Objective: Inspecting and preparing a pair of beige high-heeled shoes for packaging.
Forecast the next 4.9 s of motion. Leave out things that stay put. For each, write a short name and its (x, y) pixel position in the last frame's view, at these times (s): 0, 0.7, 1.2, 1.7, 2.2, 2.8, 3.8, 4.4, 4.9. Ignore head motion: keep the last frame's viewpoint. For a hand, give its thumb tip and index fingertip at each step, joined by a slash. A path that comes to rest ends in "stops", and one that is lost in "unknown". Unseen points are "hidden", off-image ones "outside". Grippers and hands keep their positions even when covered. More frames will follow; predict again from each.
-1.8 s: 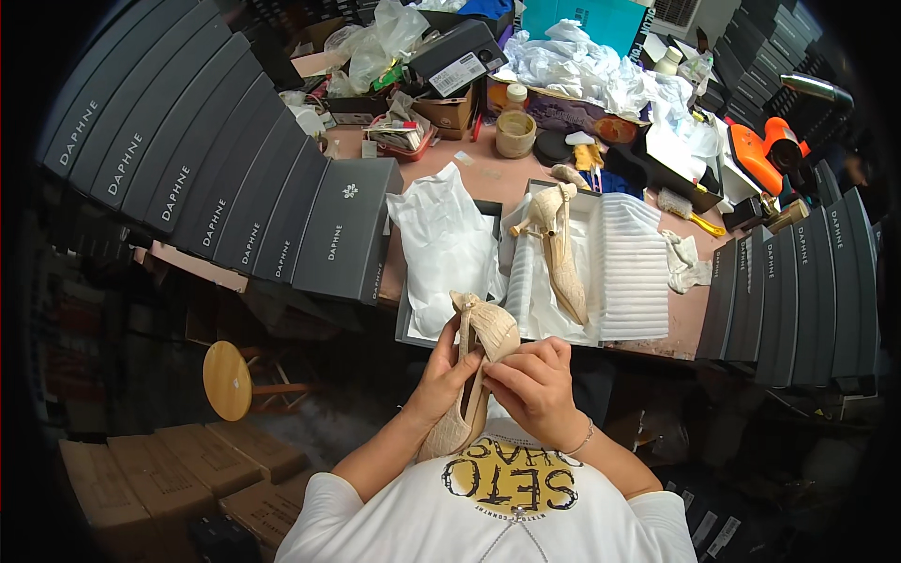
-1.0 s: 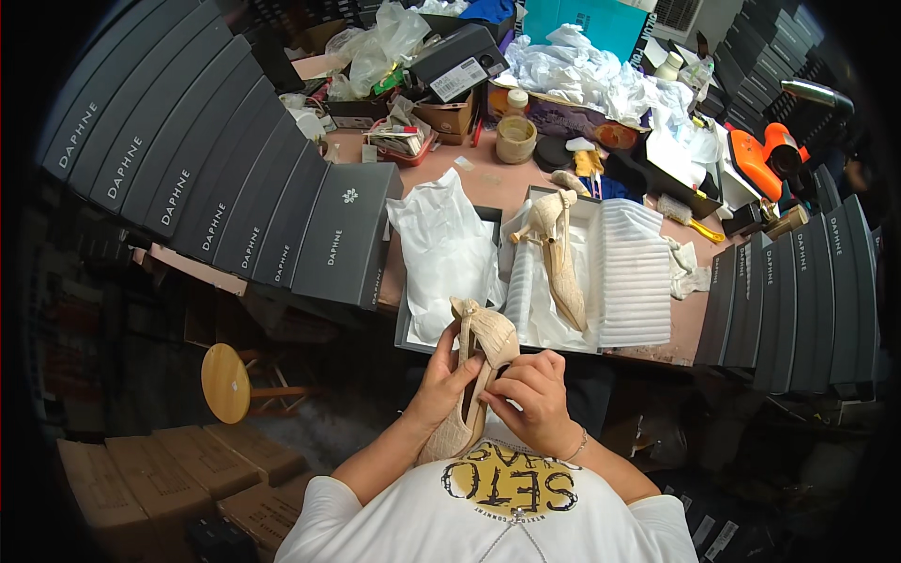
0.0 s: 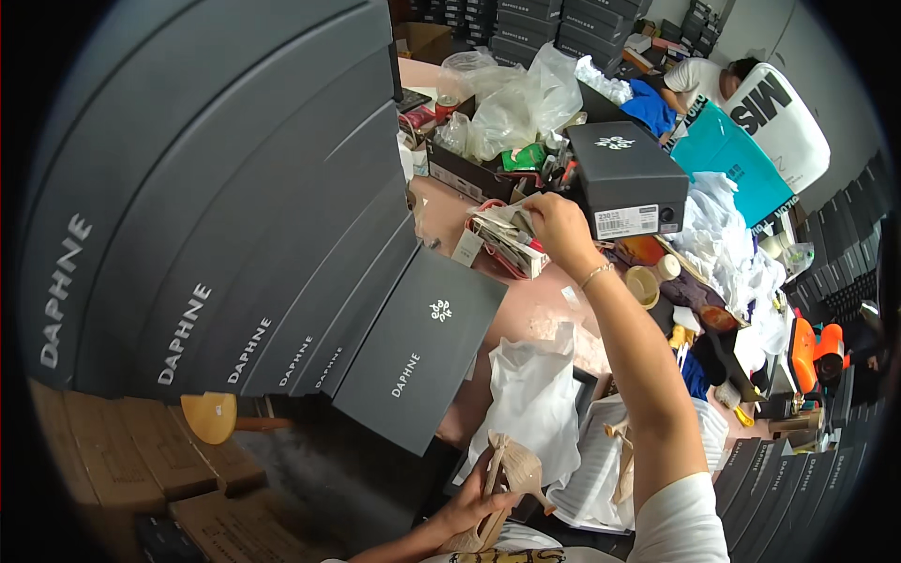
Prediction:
beige high-heeled shoe: (503, 493) (498, 493) (508, 526) (539, 529) (526, 534) (523, 531) (517, 529) (509, 520) (517, 530)
gray-brown rubber cleaning block: (524, 221) (553, 228) (600, 529) (579, 547) (562, 553) (570, 557) (546, 559) stops
left hand: (516, 495)/(500, 440) (501, 477)/(492, 444) (516, 506)/(505, 469) (557, 513)/(536, 468) (534, 515)/(525, 485) (526, 517)/(527, 489) (516, 512)/(521, 488) (508, 508)/(505, 477) (516, 515)/(517, 490)
right hand: (532, 210)/(527, 205) (563, 225)/(564, 229) (592, 537)/(602, 519) (563, 547)/(583, 540) (548, 559)/(558, 547) (557, 560)/(570, 552) (536, 554)/(551, 550) (529, 542)/(541, 534) (537, 559)/(547, 550)

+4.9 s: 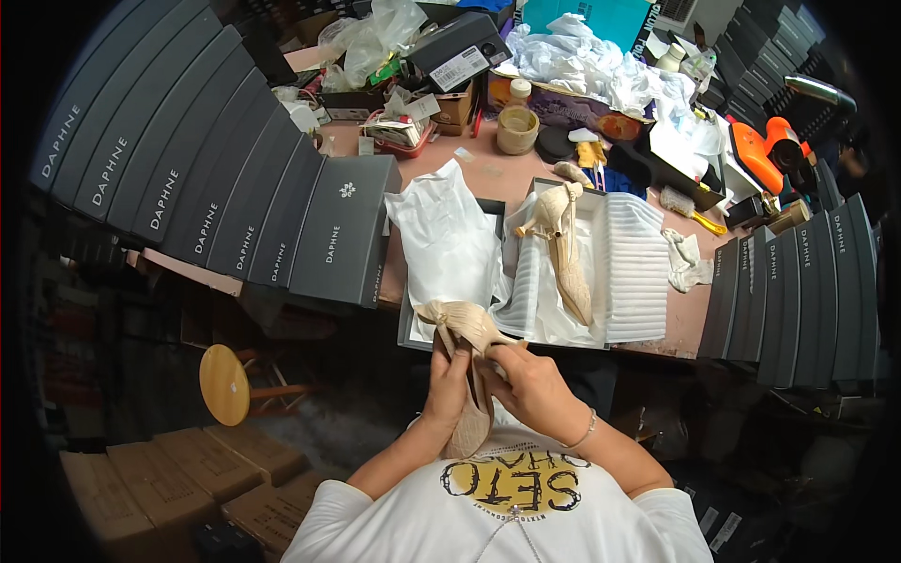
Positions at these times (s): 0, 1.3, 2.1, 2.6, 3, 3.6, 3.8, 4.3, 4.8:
beige high-heeled shoe: (472, 363) (500, 402) (500, 409) (501, 410) (499, 409) (499, 413) stops
gray-brown rubber cleaning block: (496, 369) (567, 358) (564, 371) (564, 371) (562, 369) (550, 393) (549, 392) (544, 397) (557, 388)
left hand: (459, 340)/(458, 320) (509, 374)/(524, 360) (502, 403)/(501, 393) (506, 403)/(497, 395) (512, 389)/(504, 388) (515, 390)/(511, 390) stops
right hand: (487, 377)/(487, 358) (555, 353)/(547, 346) (552, 366)/(547, 359) (551, 365)/(546, 359) (551, 363)/(547, 354) (527, 404)/(536, 379) (524, 402)/(536, 377) (525, 404)/(536, 382) (533, 396)/(544, 382)

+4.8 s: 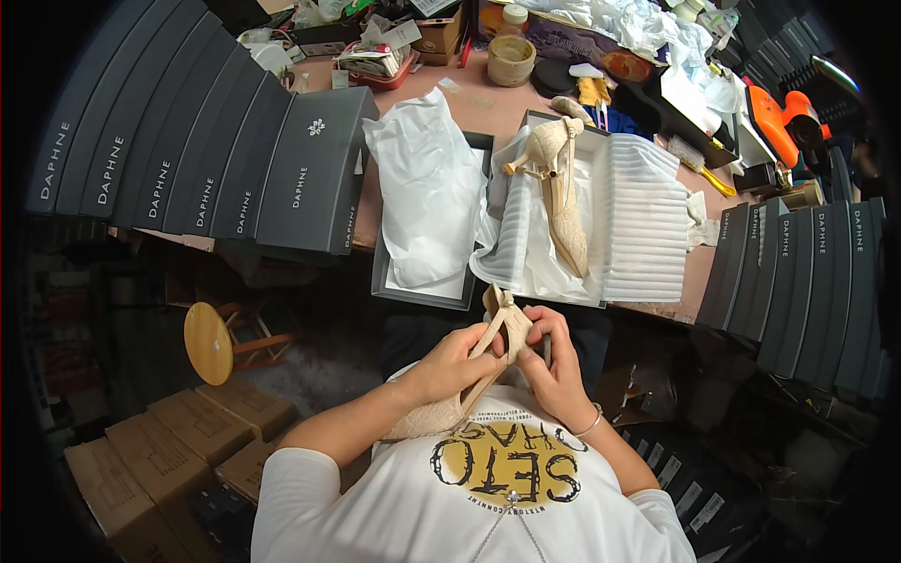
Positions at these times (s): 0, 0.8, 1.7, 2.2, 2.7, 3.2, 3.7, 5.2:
beige high-heeled shoe: (484, 379) (477, 378) (476, 380) (475, 380) (474, 380) (474, 379) (473, 380) (470, 326)
gray-brown rubber cleaning block: (546, 350) (535, 349) (532, 350) (531, 349) (530, 348) (530, 347) (527, 348) hidden
left hand: (499, 359)/(498, 355) (496, 361)/(493, 352) (491, 365)/(487, 356) (488, 364)/(483, 355) (486, 362)/(482, 353) (491, 356)/(484, 352) (485, 359)/(481, 352) (480, 320)/(479, 316)

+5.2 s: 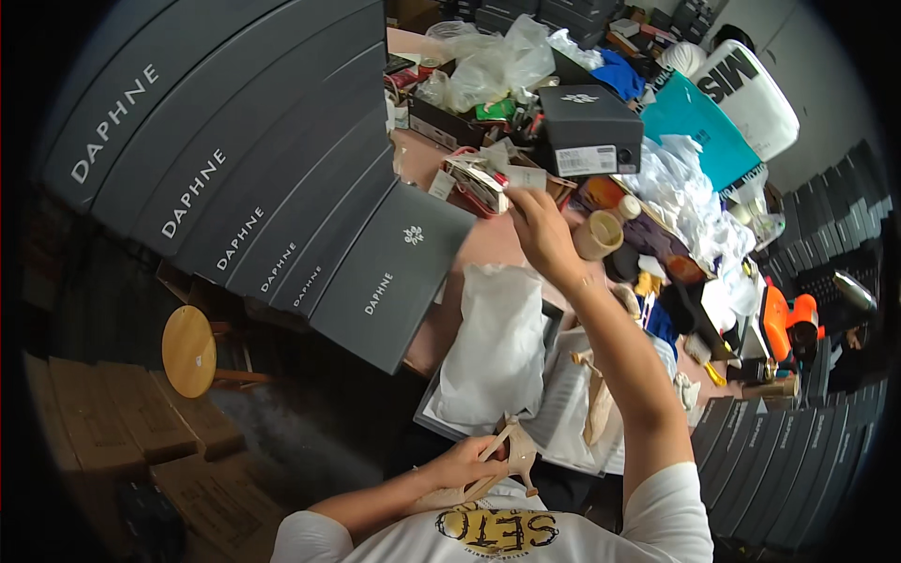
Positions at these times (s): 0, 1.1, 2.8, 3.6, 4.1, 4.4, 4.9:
beige high-heeled shoe: (496, 469) (503, 501) (514, 496) stops
left hand: (508, 468)/(504, 462) (507, 499)/(516, 480) (494, 507)/(507, 498) stops
right hand: (517, 213)/(513, 194) (528, 499)/(537, 464) (526, 492)/(539, 451) stops

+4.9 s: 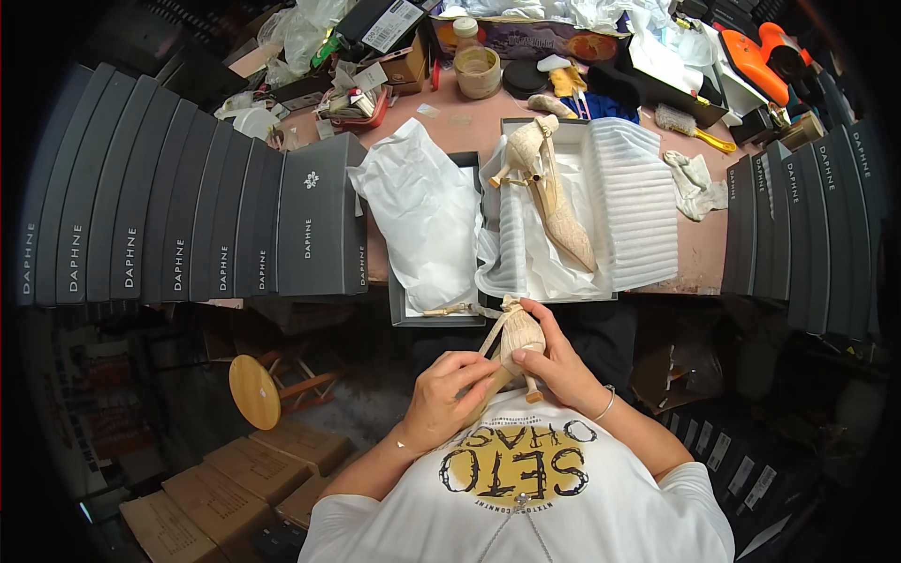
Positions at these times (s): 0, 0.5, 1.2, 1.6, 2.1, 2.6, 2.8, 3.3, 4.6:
beige high-heeled shoe: (507, 363) (478, 345) (491, 285) (490, 280) (474, 298) (477, 284) (465, 293) stops
off-white wiping cloth: (693, 187) (693, 187) (693, 187) (687, 178) (698, 171) (511, 270) (476, 291) (475, 308) (491, 315)
left hand: (486, 382)/(493, 366) (481, 340)/(455, 272) (492, 268)/(474, 223) (477, 256)/(451, 216) (461, 273)/(432, 234) (455, 261)/(413, 224) (442, 272)/(401, 239) (448, 280)/(403, 249) (444, 283)/(393, 254)
right hand: (515, 355)/(518, 309) (500, 331)/(491, 260) (684, 223)/(687, 221) (684, 194)/(688, 197) (720, 148)/(721, 159) (524, 262)/(515, 227) (475, 293)/(472, 284) (485, 329)/(482, 310) (488, 308)/(481, 294)

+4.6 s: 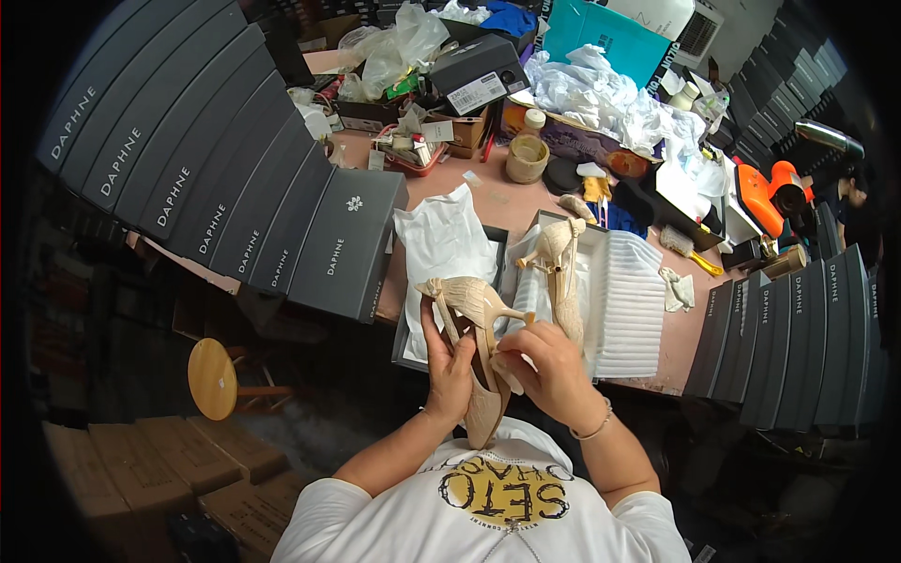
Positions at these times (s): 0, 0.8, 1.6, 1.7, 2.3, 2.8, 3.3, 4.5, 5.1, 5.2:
beige high-heeled shoe: (480, 352) (477, 334) (464, 330) (459, 334) (464, 330) (467, 353) (468, 364) (460, 368) stops
off-white wiping cloth: (508, 370) (555, 213) (543, 146) (568, 135) (545, 156) (496, 361) (479, 369) (464, 371) (466, 370) (471, 376)
small white-capped bottle: (534, 125) (534, 125) (538, 127) (556, 134) (533, 126) stops
left hand: (466, 334)/(425, 296) (465, 324)/(430, 291) (452, 314)/(425, 294) (443, 318)/(437, 301) (449, 318)/(467, 312) (451, 339)/(466, 330) (463, 369)/(463, 340) stops
right hand: (506, 364)/(505, 351) (565, 143)/(560, 148) (540, 136)/(549, 118) (562, 133)/(578, 122) (535, 129)/(540, 118) (497, 371)/(496, 356) (483, 382)/(482, 370) (473, 382)/(471, 372) (474, 381)/(475, 373) (478, 388)/(477, 381)

